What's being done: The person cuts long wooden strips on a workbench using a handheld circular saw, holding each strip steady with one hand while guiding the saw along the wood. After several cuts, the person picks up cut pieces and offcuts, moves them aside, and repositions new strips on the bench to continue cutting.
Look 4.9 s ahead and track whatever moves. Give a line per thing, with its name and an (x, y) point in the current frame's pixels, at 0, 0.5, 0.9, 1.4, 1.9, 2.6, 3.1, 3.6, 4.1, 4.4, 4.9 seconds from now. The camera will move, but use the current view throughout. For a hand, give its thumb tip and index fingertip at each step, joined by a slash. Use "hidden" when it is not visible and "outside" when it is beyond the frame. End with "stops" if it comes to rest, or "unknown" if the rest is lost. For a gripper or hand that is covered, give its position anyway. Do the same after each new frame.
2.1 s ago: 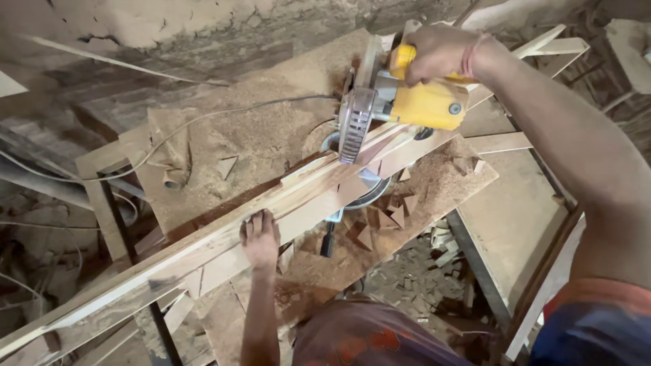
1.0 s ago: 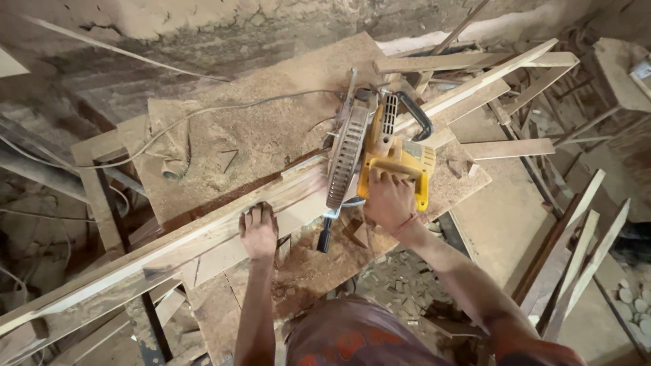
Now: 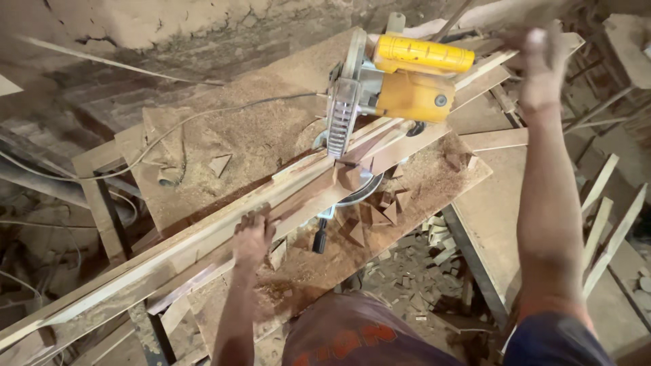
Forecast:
yellow miter saw: (392, 91) (392, 91) (392, 91) (392, 91) (438, 41) (402, 105) (397, 114) (399, 104) (433, 22) (438, 17) (438, 17)
wooden strip: (239, 234) (287, 189) (298, 186) (303, 166) (275, 163) (270, 178) (270, 180) (268, 180) (270, 192) (275, 198) (284, 195)
triangular wood offcut: (349, 178) (410, 157) hidden hidden hidden hidden hidden hidden hidden hidden hidden
left hand: (275, 220)/(262, 214) (305, 185)/(296, 174) (310, 181)/(299, 174) (319, 162)/(310, 152) (292, 161)/(284, 151) (288, 169)/(279, 159) (286, 174)/(277, 163) (285, 174)/(275, 164) (308, 201)/(288, 180) (296, 210)/(280, 177) (298, 206)/(293, 178)
right hand: (527, 41)/(517, 34) (415, 153)/(418, 137) (398, 164)/(401, 152) (406, 186)/(405, 171) outside (431, 105)/(427, 92) (409, 138)/(407, 119) (408, 135)/(408, 114) outside (597, 38)/(598, 31) (382, 134)/(399, 99)

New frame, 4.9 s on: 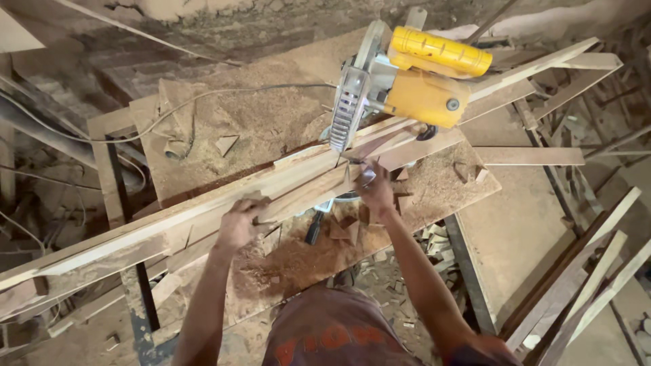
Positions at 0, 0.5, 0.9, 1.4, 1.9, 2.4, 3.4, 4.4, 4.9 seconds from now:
yellow miter saw: (405, 89) (405, 89) (405, 89) (405, 89) (397, 97) (373, 145) (379, 106) (396, 103) (396, 103)
wooden strip: (260, 218) (252, 210) (253, 212) (256, 200) (254, 198) (250, 201) (246, 206) (260, 209) (257, 200)
triangular wood offcut: (357, 173) (345, 219) (340, 213) hidden hidden hidden hidden hidden hidden
left hand: (271, 228)/(270, 203) (256, 204)/(253, 191) (263, 212)/(253, 199) (262, 202)/(253, 194) (259, 201)/(252, 191) (258, 203)/(251, 193) (263, 209)/(254, 199) (253, 221)/(243, 204) (251, 208)/(243, 199)
right hand: (350, 177)/(369, 149) (333, 229)/(344, 193) (371, 220)/(382, 193) (545, 114)/(575, 92) (386, 77)/(394, 63) (359, 180)/(367, 160) (367, 98)/(401, 87) (354, 195)/(365, 176) (460, 180)/(471, 169)

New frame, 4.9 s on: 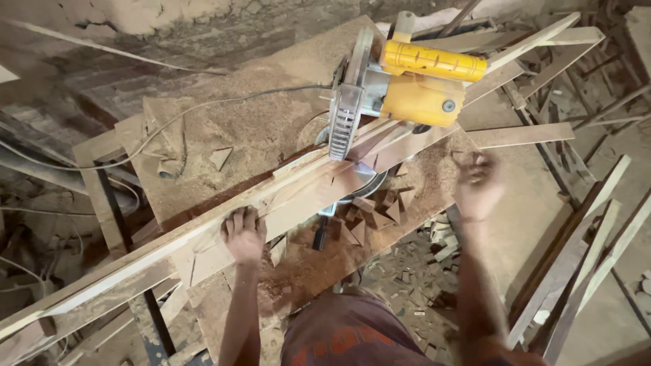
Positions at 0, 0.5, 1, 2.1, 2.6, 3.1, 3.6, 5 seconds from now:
yellow miter saw: (399, 94) (399, 93) (373, 115) (377, 143) (398, 92) (400, 89) (400, 89) (373, 141)
left hand: (262, 215)/(253, 207) (265, 212)/(256, 202) (263, 212)/(255, 203) (265, 213)/(256, 205) (277, 226)/(267, 212) (260, 204)/(255, 199) (265, 215)/(254, 204) (271, 207)/(262, 200)
right hand: (470, 163)/(480, 151) (418, 84)/(429, 62) (391, 132)/(387, 113) (372, 191)/(372, 168) (407, 65)/(432, 36) (476, 157)/(477, 159) (358, 192)/(355, 165) (368, 185)/(371, 168)

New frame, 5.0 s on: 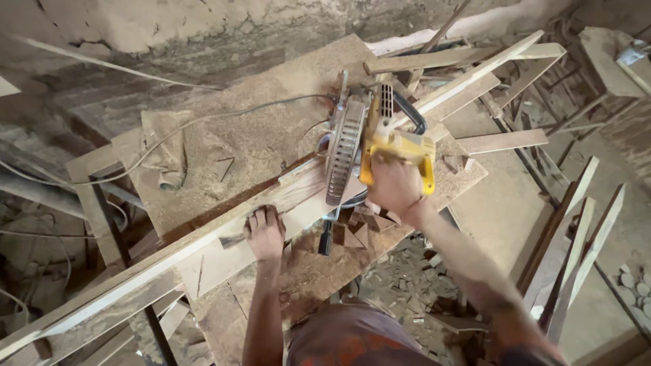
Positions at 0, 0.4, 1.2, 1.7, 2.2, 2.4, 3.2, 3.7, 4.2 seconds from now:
yellow miter saw: (378, 142) (376, 152) (395, 107) (408, 99) (408, 99) (408, 99) (380, 126) (378, 155) (378, 158)
wooden strip: (285, 205) (282, 205) (288, 217) (294, 212) (300, 199) (300, 197) (295, 200) (293, 204) (293, 205)
left hand: (278, 212)/(270, 206) (281, 214)/(270, 205) (288, 230)/(279, 213) (280, 209)/(271, 209) (276, 222)/(267, 214) (279, 218)/(271, 209) stops
right hand: (377, 183)/(379, 167) (372, 191)/(373, 169) (403, 91)/(425, 74) (525, 119)/(519, 120) (538, 86)/(544, 76) (475, 55)/(488, 26) (396, 139)/(384, 113) (372, 188)/(378, 169) (368, 204)/(373, 179)

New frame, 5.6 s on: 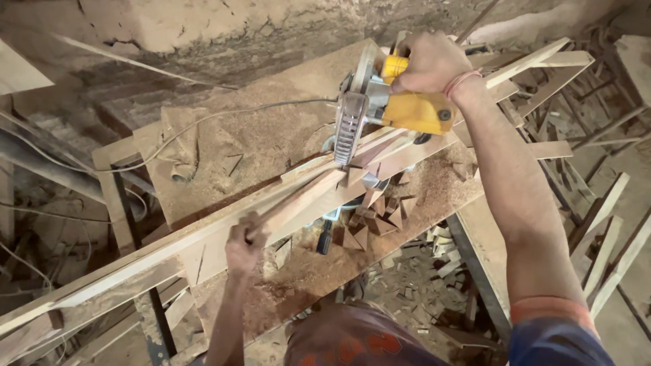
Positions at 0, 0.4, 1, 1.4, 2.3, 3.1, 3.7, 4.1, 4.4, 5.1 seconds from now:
yellow miter saw: (395, 105) (394, 106) (390, 109) (374, 144) (373, 154) (388, 109) (390, 109) (380, 119) (373, 145) (372, 159)
wooden strip: (295, 203) (293, 202) (303, 189) (298, 192) (294, 194) (299, 198) (308, 187) (306, 190) stops
left hand: (261, 227)/(252, 216) (269, 217)/(253, 211) (280, 207)/(270, 203) (284, 212)/(268, 205) (281, 208)/(266, 204) (274, 213)/(262, 202) (289, 205)/(277, 197) stops
right hand: (395, 87)/(408, 62) (396, 87)/(411, 68) (396, 96)/(405, 80) (383, 174)/(381, 150) (370, 190)/(370, 171) (399, 90)/(402, 66) (397, 99)/(417, 95) (400, 113)/(405, 104) (378, 166)/(377, 138) (367, 199)/(371, 180)

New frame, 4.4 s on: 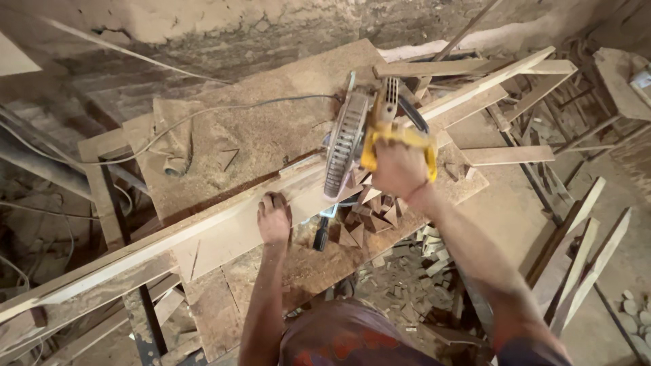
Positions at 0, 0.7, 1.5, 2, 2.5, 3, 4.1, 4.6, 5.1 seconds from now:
yellow miter saw: (376, 140) (373, 155) (393, 108) (393, 110) (393, 110) (392, 112) (375, 149) (374, 154) (377, 150)
wooden strip: (303, 185) (301, 187) (314, 197) (305, 193) (304, 187) (313, 182) (308, 184) stops
left hand: (288, 202)/(277, 192) (287, 201)/(279, 193) (307, 221)/(295, 199) (273, 200)/(267, 202) (280, 202)/(274, 195) (298, 192)/(288, 185) stops
right hand: (381, 161)/(380, 134) (367, 194)/(371, 175) (405, 91)/(407, 72) (406, 91)/(409, 75) (399, 102)/(398, 81) (405, 98)/(411, 90) (374, 185)/(378, 167) (372, 184)/(374, 178) (371, 188)/(375, 162)

